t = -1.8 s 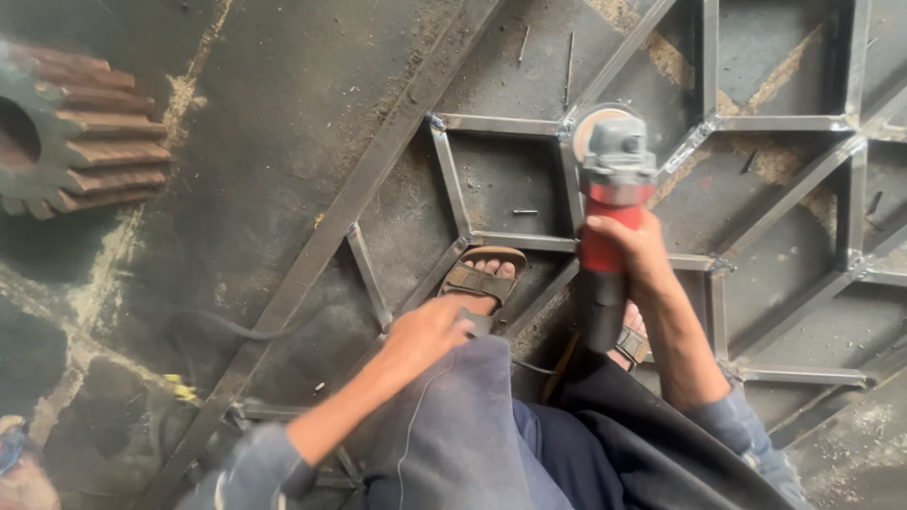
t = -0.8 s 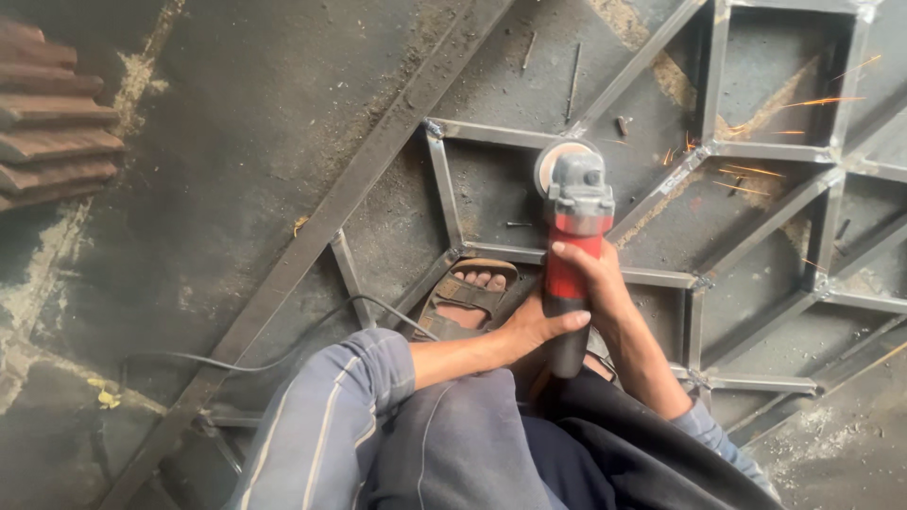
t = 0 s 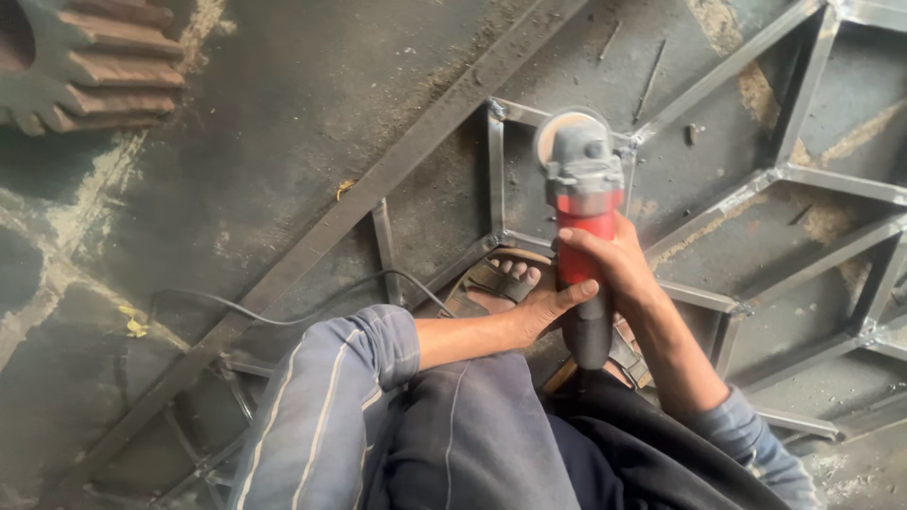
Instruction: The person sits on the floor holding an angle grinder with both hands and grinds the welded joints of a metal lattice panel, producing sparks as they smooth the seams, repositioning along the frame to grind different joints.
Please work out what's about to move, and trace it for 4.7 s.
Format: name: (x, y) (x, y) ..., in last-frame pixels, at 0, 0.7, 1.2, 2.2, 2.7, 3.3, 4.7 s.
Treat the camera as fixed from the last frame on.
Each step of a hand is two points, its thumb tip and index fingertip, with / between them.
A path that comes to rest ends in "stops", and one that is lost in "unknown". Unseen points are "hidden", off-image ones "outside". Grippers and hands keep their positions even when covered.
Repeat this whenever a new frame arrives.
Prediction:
red angle grinder: (585, 231) (560, 205) (563, 215) (571, 202) (566, 209) (541, 244) (594, 190)
left hand: (591, 285)/(593, 265) (568, 248)/(587, 235) (571, 260)/(596, 260) (575, 251)/(594, 234) (578, 260)/(593, 241) (559, 296)/(583, 284) (610, 256)/(651, 259)
right hand: (567, 233)/(567, 213) (535, 200)/(537, 193) (538, 209)/(541, 203) (546, 197)/(549, 194) (539, 209)/(546, 203) (521, 246)/(520, 232) (554, 201)/(564, 191)

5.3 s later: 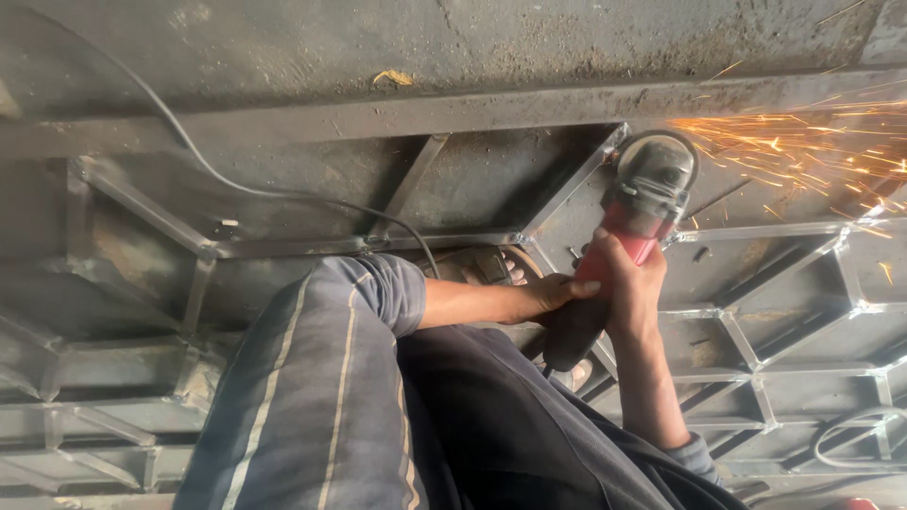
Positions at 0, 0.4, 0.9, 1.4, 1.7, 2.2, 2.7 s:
red angle grinder: (624, 244) (615, 248) (625, 250) (623, 264) (622, 268) (619, 255) (619, 266)
left hand: (597, 284)/(602, 309) (595, 289)/(598, 307) (621, 298)/(624, 271) (622, 310)/(611, 315) (622, 312)/(613, 290) (620, 302)/(611, 291) (610, 304)/(610, 318)
right hand: (606, 234)/(608, 226) (599, 237)/(597, 232) (622, 238)/(605, 237) (622, 248)/(605, 245) (624, 253)/(603, 249) (618, 243)/(601, 242) (610, 254)/(601, 249)

